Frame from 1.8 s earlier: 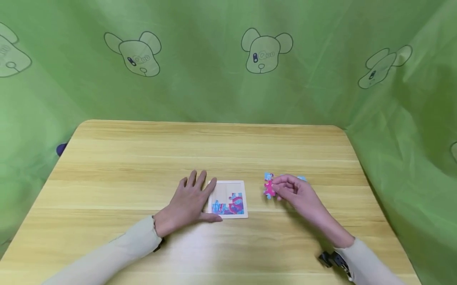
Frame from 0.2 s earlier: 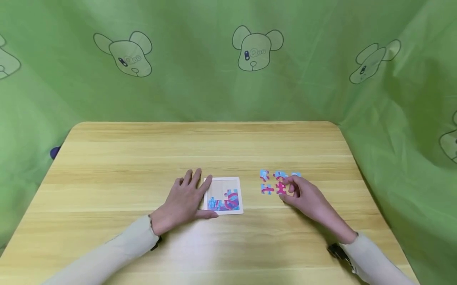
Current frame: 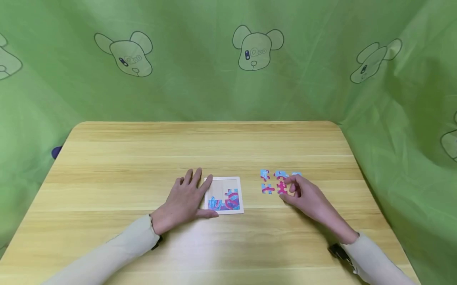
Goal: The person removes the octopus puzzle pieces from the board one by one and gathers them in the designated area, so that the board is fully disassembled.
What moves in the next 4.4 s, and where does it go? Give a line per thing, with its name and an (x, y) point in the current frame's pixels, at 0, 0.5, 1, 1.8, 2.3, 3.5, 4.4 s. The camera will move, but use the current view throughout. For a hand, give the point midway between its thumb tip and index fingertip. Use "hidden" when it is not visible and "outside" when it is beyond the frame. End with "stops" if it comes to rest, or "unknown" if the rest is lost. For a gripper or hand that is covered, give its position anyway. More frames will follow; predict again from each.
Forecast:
blue puzzle piece with pink stripe: (232, 195) (232, 195) (232, 195) (233, 195) (234, 194) (250, 190) (290, 188)
right hand: (293, 188) (279, 186) (248, 194) (241, 196) (244, 194) (263, 189) (304, 184)

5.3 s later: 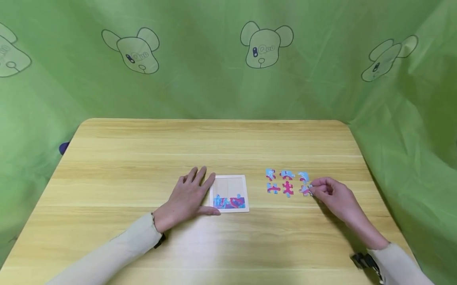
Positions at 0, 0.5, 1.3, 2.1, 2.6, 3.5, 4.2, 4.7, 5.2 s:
blue corner puzzle piece: (218, 202) (218, 202) (218, 202) (218, 202) (219, 203) (231, 200) (264, 205) (273, 205) (271, 205)
right hand: (320, 186) (320, 186) (267, 190) (233, 200) (233, 200) (244, 193) (278, 199) (288, 201) (284, 205)

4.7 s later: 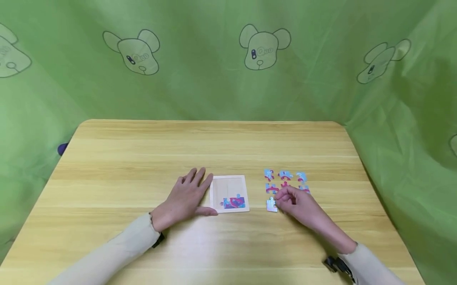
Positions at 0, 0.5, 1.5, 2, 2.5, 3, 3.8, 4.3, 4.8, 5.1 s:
purple, pink and blue edge puzzle piece: (228, 203) (228, 203) (228, 203) (228, 203) (228, 203) (229, 200) (227, 201) (240, 196) (265, 196) (281, 199)
right hand: (286, 200) (283, 205) (271, 201) (243, 202) (242, 202) (243, 202) (242, 201) (256, 197) (280, 194) (294, 196)

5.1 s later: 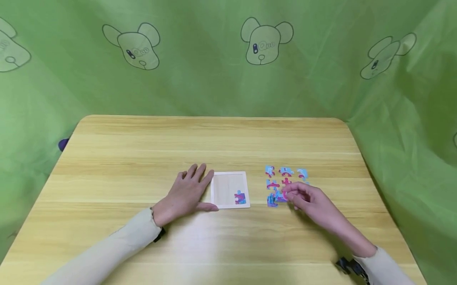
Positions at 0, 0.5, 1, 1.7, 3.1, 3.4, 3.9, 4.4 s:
purple, pink and blue edge puzzle piece: (281, 196) (290, 202) (288, 200) hidden (291, 201) stops
purple corner puzzle piece: (241, 199) (241, 199) (241, 199) (241, 199) (241, 198) (241, 199) (255, 196) (286, 196)
right hand: (295, 193) (305, 199) (305, 197) (286, 195) (253, 197) (254, 193) (267, 191) (298, 189)

